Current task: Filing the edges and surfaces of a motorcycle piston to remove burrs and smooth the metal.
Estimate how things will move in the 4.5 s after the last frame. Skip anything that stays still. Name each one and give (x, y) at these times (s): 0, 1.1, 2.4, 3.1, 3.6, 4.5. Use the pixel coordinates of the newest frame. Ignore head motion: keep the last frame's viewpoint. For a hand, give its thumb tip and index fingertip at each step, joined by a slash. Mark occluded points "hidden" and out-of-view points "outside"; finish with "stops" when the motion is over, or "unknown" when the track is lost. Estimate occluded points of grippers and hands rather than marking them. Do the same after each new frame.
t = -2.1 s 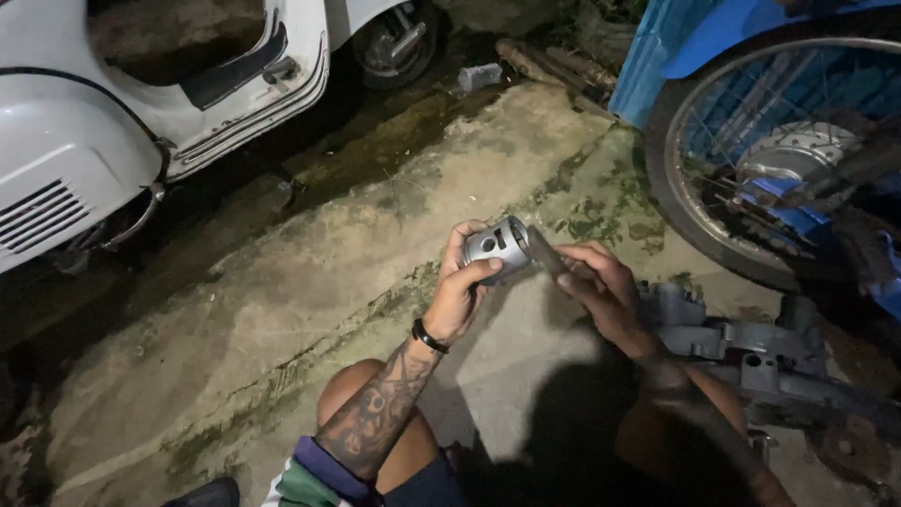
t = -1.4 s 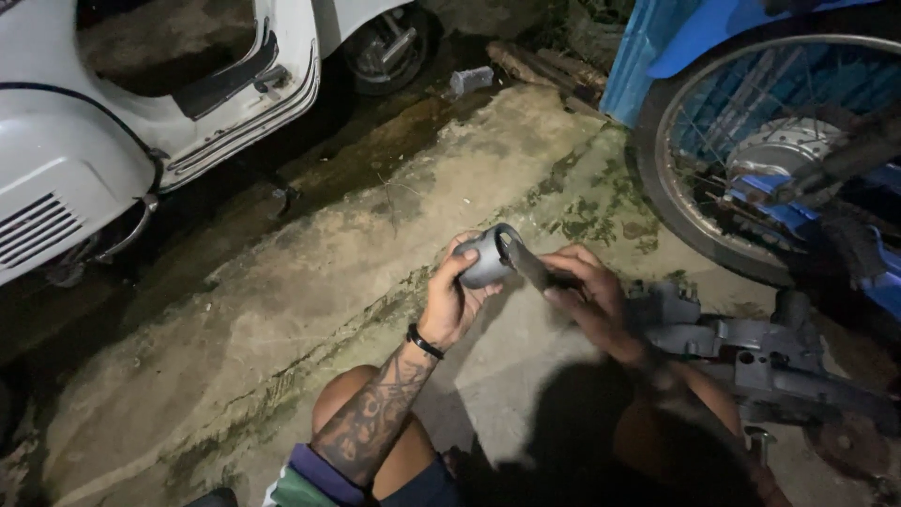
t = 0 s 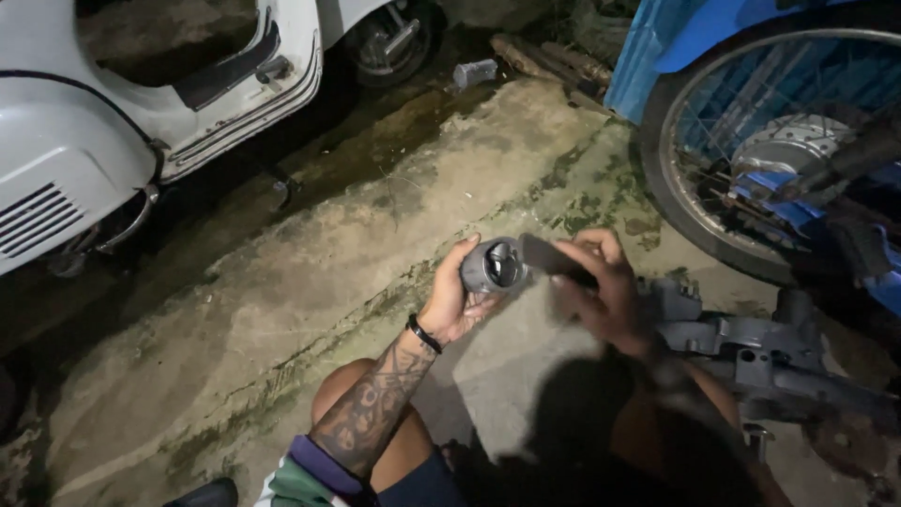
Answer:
silver motorcycle piston: (494, 266) (492, 278) (498, 250) (497, 251) (500, 248) (502, 258)
flat metal file: (574, 269) (548, 277) (568, 274) (552, 283) (571, 251) (572, 249)
left hand: (470, 230)/(494, 270) (484, 243)/(493, 259) (483, 246)/(480, 235) (472, 248)/(487, 221) (485, 246)/(493, 206) (493, 252)/(495, 216)
right hand: (555, 279)/(554, 242) (527, 291)/(528, 254) (538, 285)/(547, 246) (528, 299)/(521, 266) (552, 264)/(553, 227) (556, 260)/(557, 220)

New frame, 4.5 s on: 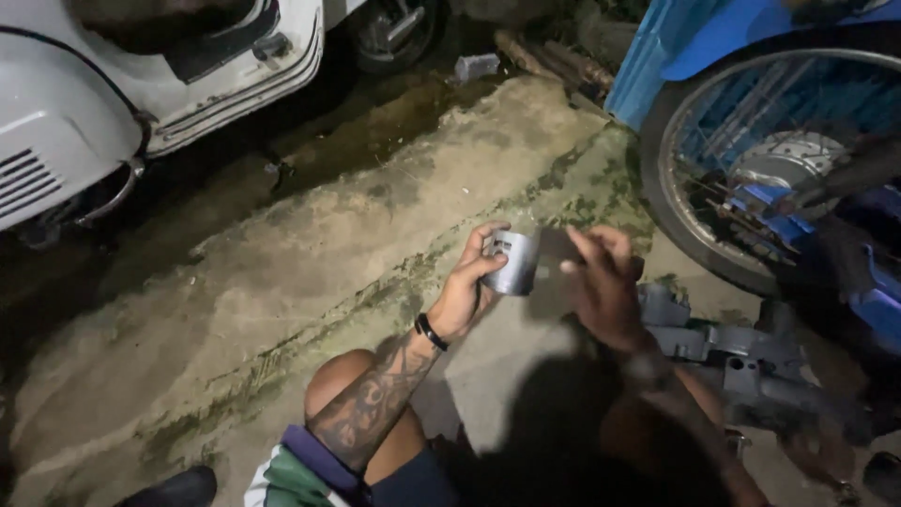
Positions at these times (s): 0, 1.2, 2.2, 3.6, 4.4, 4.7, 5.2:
silver motorcycle piston: (510, 262) (507, 261) (501, 262) (499, 263) (492, 272) (496, 271) (499, 270)
flat metal file: (580, 256) (579, 261) (575, 264) (593, 257) (572, 303) stops
left hand: (501, 255)/(504, 220) (496, 254)/(498, 227) (492, 256)/(486, 229) (521, 296)/(481, 235) (519, 292)/(459, 285) (516, 291)/(467, 284) (513, 294)/(482, 286)
right hand: (563, 266)/(567, 227) (557, 272)/(560, 237) (550, 272)/(553, 238) (600, 248)/(587, 225) (555, 317)/(568, 270) (552, 317)/(566, 272) (557, 308)/(567, 269)

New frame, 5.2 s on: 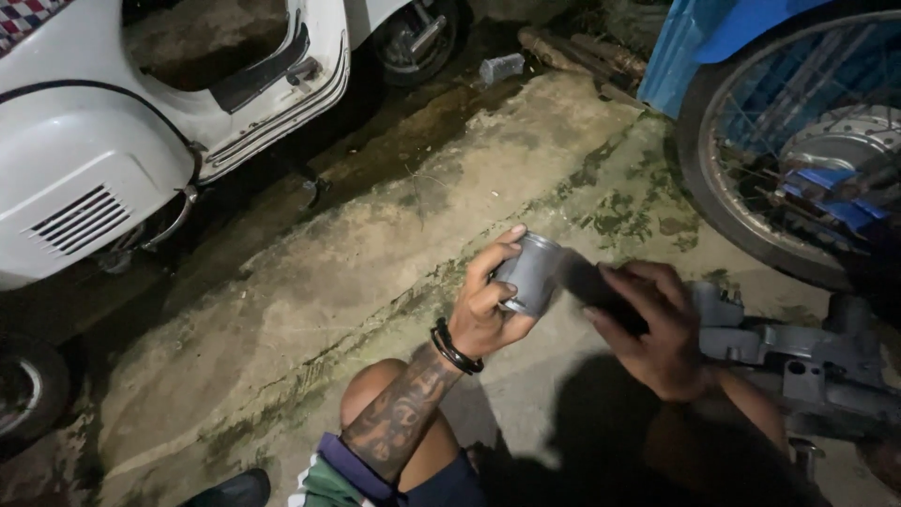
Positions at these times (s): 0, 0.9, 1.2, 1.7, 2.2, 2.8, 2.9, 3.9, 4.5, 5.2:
silver motorcycle piston: (529, 273) (532, 274) (536, 280) (536, 281) (550, 280) (569, 291) (566, 292) (509, 262) (495, 243) (539, 272)
flat metal file: (608, 300) (610, 299) (634, 278) (599, 315) (615, 294) (622, 297) (621, 296) (605, 304) (610, 303) (610, 278)
left hand: (544, 298)/(512, 290) (549, 298)/(513, 285) (563, 304)/(499, 288) (570, 315)/(497, 289) (563, 324)/(533, 263) (580, 320)/(563, 238) (564, 315)/(561, 240) (522, 280)/(503, 229) (504, 261)/(492, 205) (538, 289)/(542, 226)
right hand: (590, 312)/(601, 271) (586, 310)/(599, 269) (635, 263)/(637, 238) (622, 300)/(597, 278) (647, 278)/(612, 263) (645, 277)/(623, 257) (642, 276)/(620, 259) (623, 269)/(601, 263) (632, 268)/(585, 284) (593, 286)/(597, 242)

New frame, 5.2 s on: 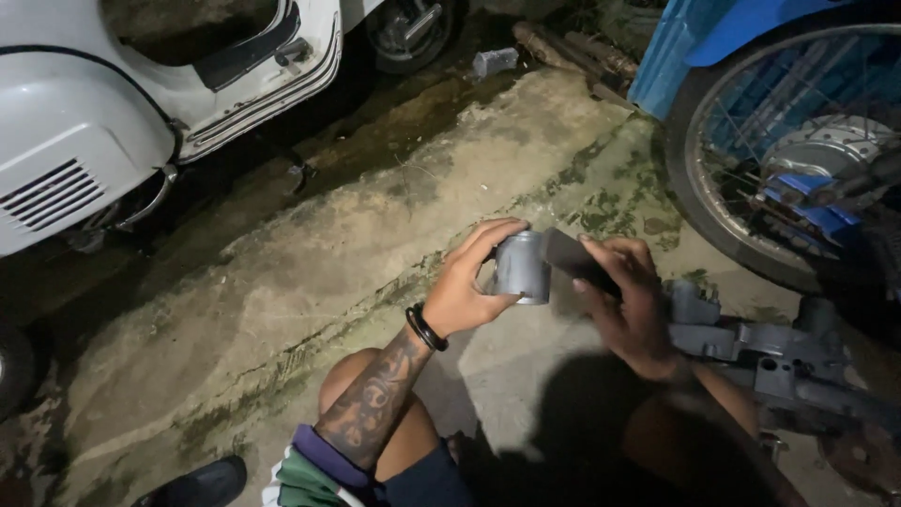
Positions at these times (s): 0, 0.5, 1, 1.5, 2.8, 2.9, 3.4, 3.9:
silver motorcycle piston: (522, 268) (521, 268) (526, 269) (522, 264) (505, 258) (508, 248) (511, 252) (521, 262)
flat metal file: (594, 275) (605, 270) (606, 277) (601, 289) (586, 274) (564, 288) (596, 275) (599, 277)
left hand: (521, 284)/(525, 221) (525, 290)/(525, 224) (526, 292)/(525, 228) (524, 289)/(520, 224) (509, 265)/(514, 223) (504, 259)/(513, 217) (509, 273)/(494, 211) (523, 285)/(512, 216)
right hand: (577, 282)/(582, 239) (577, 279)/(582, 239) (586, 287)/(589, 243) (568, 301)/(573, 254) (555, 283)/(564, 242) (532, 301)/(530, 262) (606, 256)/(605, 237) (578, 289)/(584, 244)

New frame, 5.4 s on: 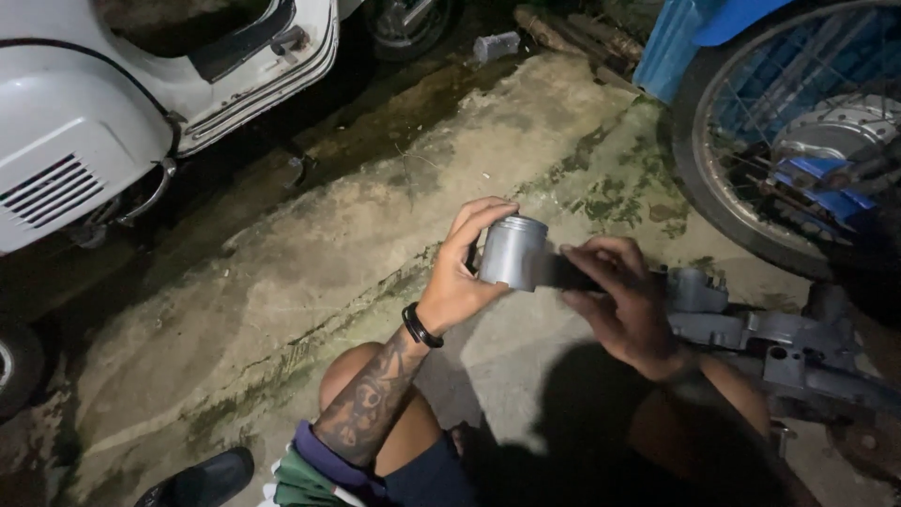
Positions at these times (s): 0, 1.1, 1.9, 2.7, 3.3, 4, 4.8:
silver motorcycle piston: (512, 252) (510, 251) (507, 246) (481, 224) (484, 226) (507, 248) (495, 226)
flat metal file: (587, 279) (596, 267) (586, 279) (616, 247) (612, 250) (579, 279) (652, 229)
left hand: (523, 276)/(515, 207) (515, 259)/(513, 208) (517, 258)/(502, 198) (488, 222)/(471, 193) (500, 249)/(474, 187) (512, 270)/(505, 205) (487, 236)/(485, 198)
right hand: (565, 294)/(562, 251) (574, 281)/(572, 236) (554, 294)/(554, 250) (618, 240)/(617, 209) (619, 241)/(616, 214) (558, 293)/(559, 248) (658, 202)/(655, 181)

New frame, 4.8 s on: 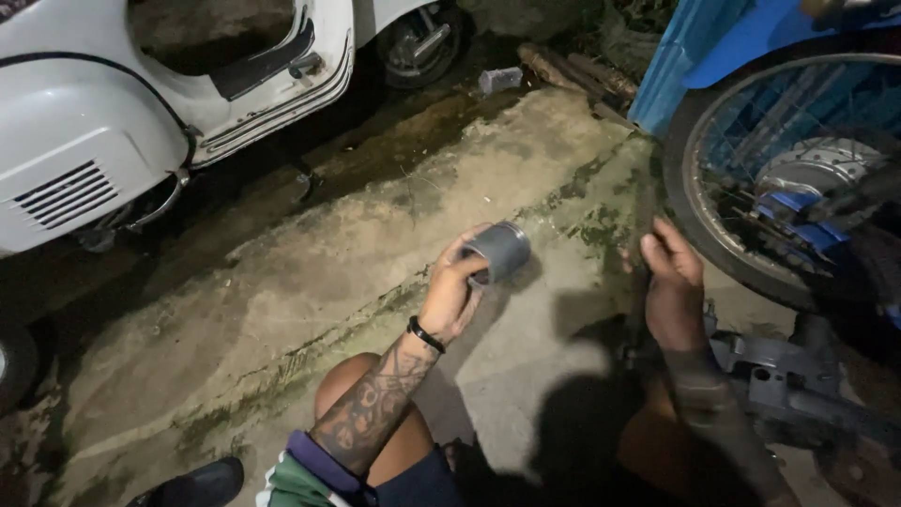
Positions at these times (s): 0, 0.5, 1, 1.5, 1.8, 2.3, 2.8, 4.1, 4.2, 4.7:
silver motorcycle piston: (496, 252) (489, 247) (495, 249) (539, 300) (514, 289) (518, 300) (531, 289) (514, 317) (509, 310) (446, 241)
flat metal file: (643, 261) (627, 281) (625, 279) (597, 327) (566, 323) (565, 328) (568, 326) (566, 332) (564, 328) (611, 284)
left hand: (488, 261)/(487, 225) (485, 250)/(492, 228) (503, 270)/(490, 212) (526, 318)/(538, 283) (505, 314)/(525, 265) (506, 322)/(532, 278) (511, 310)/(529, 269) (493, 332)/(528, 290) (498, 331)/(530, 285) (457, 268)/(443, 215)
right hand: (649, 236)/(646, 216) (637, 241)/(628, 226) (636, 256)/(635, 234) (566, 333)/(566, 314) (563, 341)/(549, 309) (570, 346)/(548, 307) (567, 348)/(552, 307) (590, 359)/(561, 323) (605, 368)/(563, 324) (627, 312)/(611, 274)

